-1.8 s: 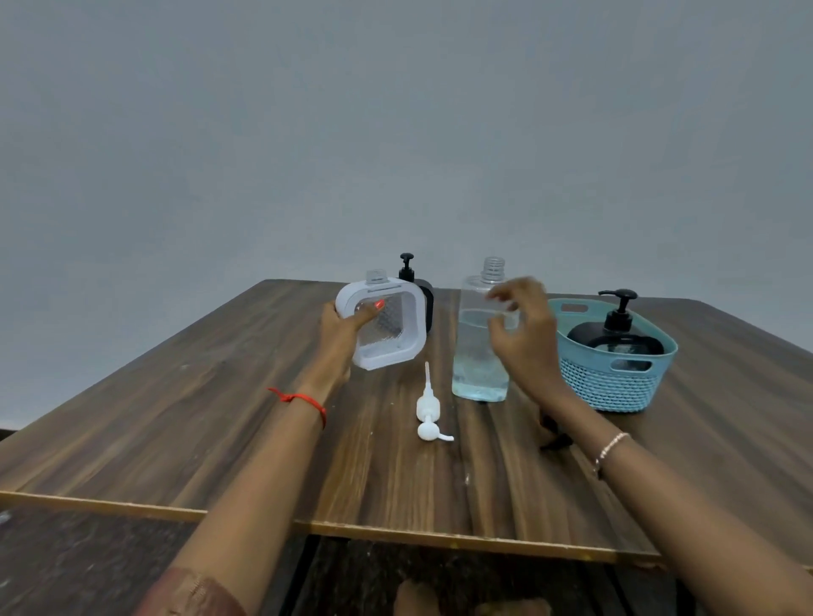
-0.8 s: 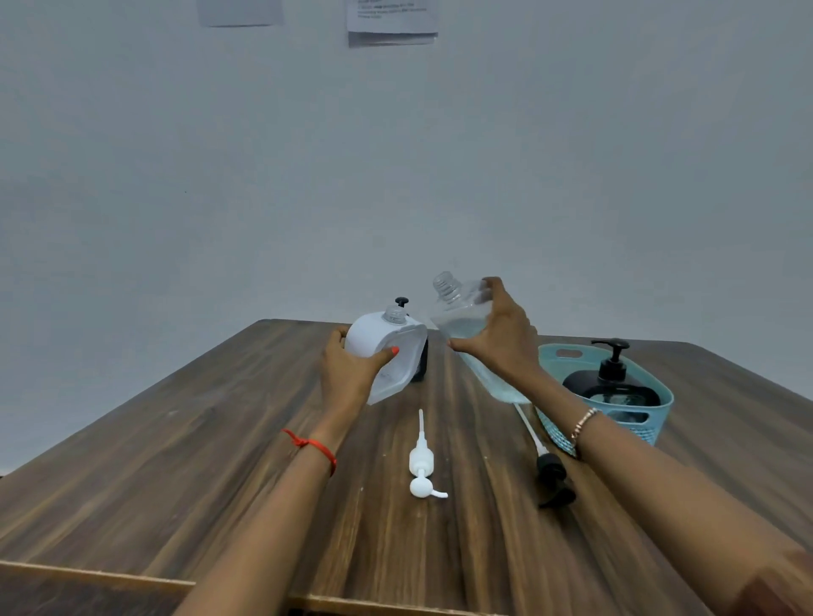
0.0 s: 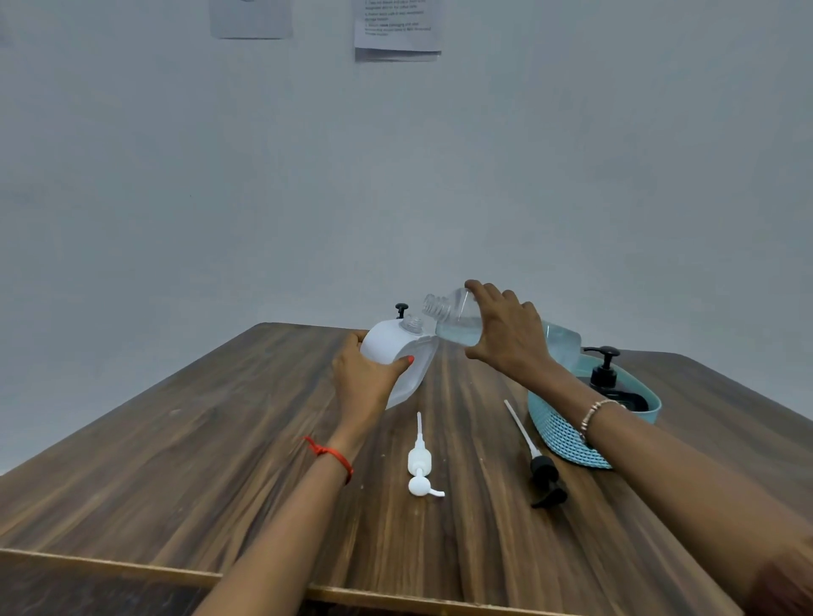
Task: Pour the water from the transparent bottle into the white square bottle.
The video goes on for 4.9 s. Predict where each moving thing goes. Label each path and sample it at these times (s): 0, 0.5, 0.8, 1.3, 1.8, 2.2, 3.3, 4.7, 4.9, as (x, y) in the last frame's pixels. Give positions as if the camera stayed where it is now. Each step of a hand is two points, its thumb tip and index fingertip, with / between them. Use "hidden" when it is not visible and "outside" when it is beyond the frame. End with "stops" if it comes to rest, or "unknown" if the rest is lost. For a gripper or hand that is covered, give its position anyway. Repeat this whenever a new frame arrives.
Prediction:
white square bottle: (399, 359) (402, 362) (403, 363) (405, 366) (405, 368) (404, 369) (400, 378) (396, 384) (396, 384)
left hand: (411, 356)/(377, 337) (413, 358)/(379, 338) (414, 359)/(382, 339) (415, 362)/(382, 342) (415, 365)/(382, 345) (415, 366)/(383, 345) (413, 373)/(378, 357) (410, 376)/(370, 359) (409, 377)/(370, 362)
right hand: (468, 349)/(467, 286) (473, 346)/(464, 285) (477, 347)/(463, 288) (479, 349)/(465, 290) (481, 352)/(465, 292) (482, 352)/(465, 292) (479, 353)/(459, 296) (477, 354)/(453, 299) (477, 354)/(453, 299)

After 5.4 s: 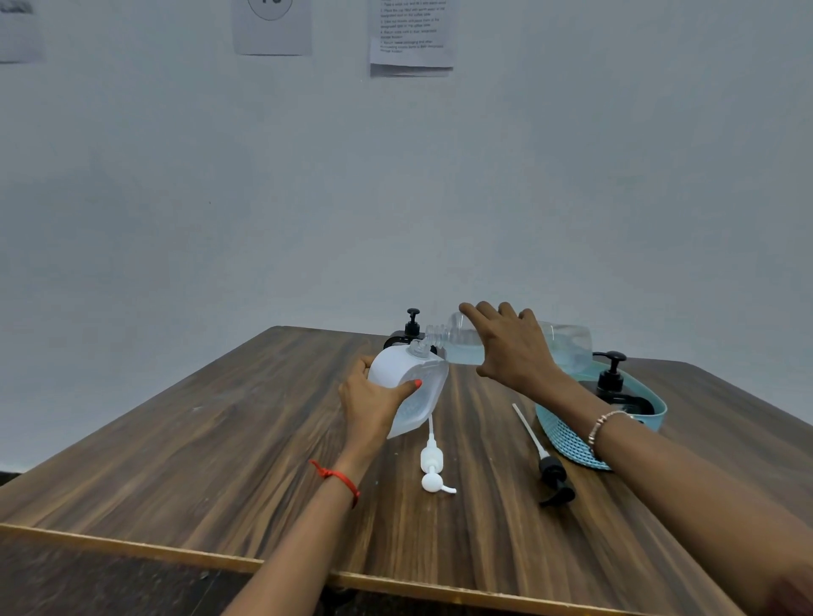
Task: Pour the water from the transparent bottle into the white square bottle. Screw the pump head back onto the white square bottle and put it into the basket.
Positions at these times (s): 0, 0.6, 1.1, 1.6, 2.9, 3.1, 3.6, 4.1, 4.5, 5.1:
white square bottle: (409, 386) (411, 387) (403, 388) (405, 384) (421, 381) (421, 380) (429, 373) (438, 381) (449, 374) (454, 378)
tall transparent bottle: (511, 344) (510, 344) (493, 355) (494, 389) (496, 396) stops
white pump head: (432, 460) (432, 460) (432, 460) (432, 460) (457, 244) (470, 226) (431, 306) (442, 319) (453, 312) (457, 309)
left hand: (421, 378)/(384, 363) (423, 379)/(386, 363) (413, 374)/(381, 362) (403, 373)/(384, 356) (418, 368)/(400, 350) (417, 369)/(400, 351) (425, 361)/(411, 343) (432, 366)/(419, 349) (442, 360)/(434, 341) (446, 364)/(440, 348)
right hand: (483, 359)/(462, 306) (483, 358)/(463, 303) (463, 350)/(490, 303) (476, 384)/(501, 340) (445, 252)/(447, 245) (458, 233)/(457, 227) (419, 323)/(425, 313) (460, 318)/(451, 313) (456, 326)/(448, 305) (435, 321)/(459, 336)

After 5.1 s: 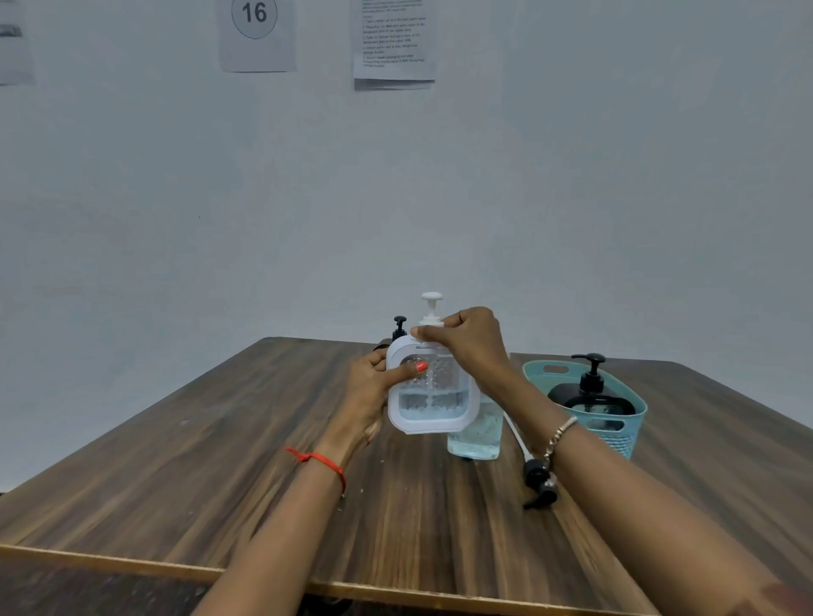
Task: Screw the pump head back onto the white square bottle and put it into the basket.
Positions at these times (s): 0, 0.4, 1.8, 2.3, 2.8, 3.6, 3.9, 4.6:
white square bottle: (433, 385) (435, 381) (549, 345) (583, 301) (576, 364) (573, 377) (571, 378) (562, 380)
white pump head: (432, 316) (436, 314) (551, 281) (592, 254) (579, 324) (577, 360) stops
left hand: (424, 371)/(419, 355) (425, 368)/(420, 349) (545, 323)/(529, 313) (583, 287)/(559, 270) (573, 351)/(577, 337) (572, 378)/(562, 373) (564, 375)/(561, 383) (440, 268)/(439, 255)
right hand: (412, 329)/(435, 343) (418, 328)/(419, 325) (581, 325)/(576, 296) (617, 289)/(617, 265) (606, 354)/(600, 341) (618, 383)/(590, 376) (620, 385)/(590, 377) (482, 250)/(473, 230)

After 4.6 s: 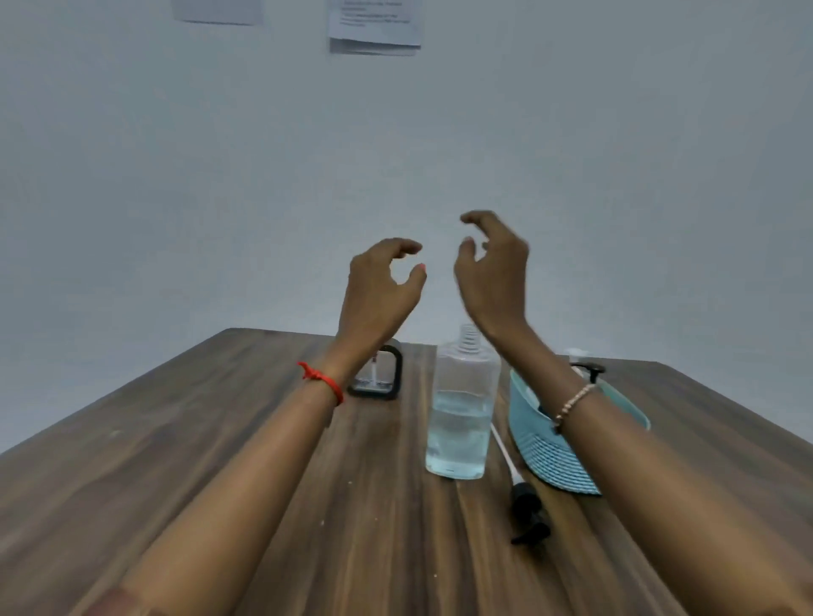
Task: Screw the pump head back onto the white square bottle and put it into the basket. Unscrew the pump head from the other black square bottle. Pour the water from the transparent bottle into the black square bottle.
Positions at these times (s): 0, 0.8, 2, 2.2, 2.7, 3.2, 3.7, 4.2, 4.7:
black square bottle: (377, 372) (371, 366) (351, 439) (355, 441) (359, 422) (356, 427) (317, 392) (338, 393) (362, 392)
black pump head: (375, 330) (374, 331) (372, 354) (357, 360) (364, 352) (377, 341) (385, 469) (386, 499) (386, 499)
left hand: (421, 260)/(421, 243) (373, 370)/(352, 362) (347, 437)/(354, 391) (342, 442)/(356, 401) (358, 424)/(349, 384) (354, 426)/(351, 387) (322, 383)/(298, 366) (347, 383)/(319, 365) (360, 386)/(340, 364)
right hand: (472, 240)/(462, 215) (367, 370)/(402, 345) (337, 379)/(347, 381) (367, 383)/(346, 346) (364, 368)/(366, 350) (369, 356)/(363, 346) (400, 467)/(369, 444) (430, 457)/(398, 432) (448, 390)/(459, 361)

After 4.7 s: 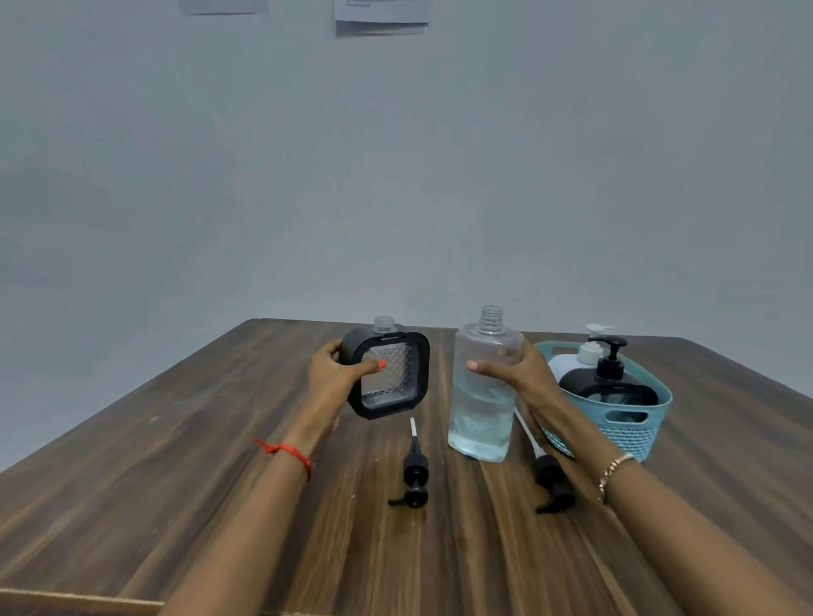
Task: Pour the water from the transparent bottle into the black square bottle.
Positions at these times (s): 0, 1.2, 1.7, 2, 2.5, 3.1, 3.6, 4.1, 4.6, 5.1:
tall transparent bottle: (485, 387) (517, 315) (510, 308) (508, 307) (506, 308) (506, 310) (506, 312) (508, 314) stops
black square bottle: (386, 372) (400, 359) (403, 360) (398, 363) (397, 366) (398, 369) (399, 373) (401, 377) stops
left hand: (384, 366)/(364, 346) (408, 357)/(369, 330) (411, 357)/(372, 331) (408, 361)/(368, 334) (406, 363)/(368, 337) (406, 364)/(369, 339) (408, 368)/(371, 341) (410, 373)/(373, 349) stops
right hand: (470, 368)/(480, 340) (467, 328)/(477, 266) (469, 338)/(463, 277) (469, 342)/(459, 280) (468, 346)/(457, 282) (466, 347)/(456, 283) (469, 347)/(457, 285) (468, 349)/(457, 288) (471, 351)/(460, 288) (474, 352)/(461, 290)

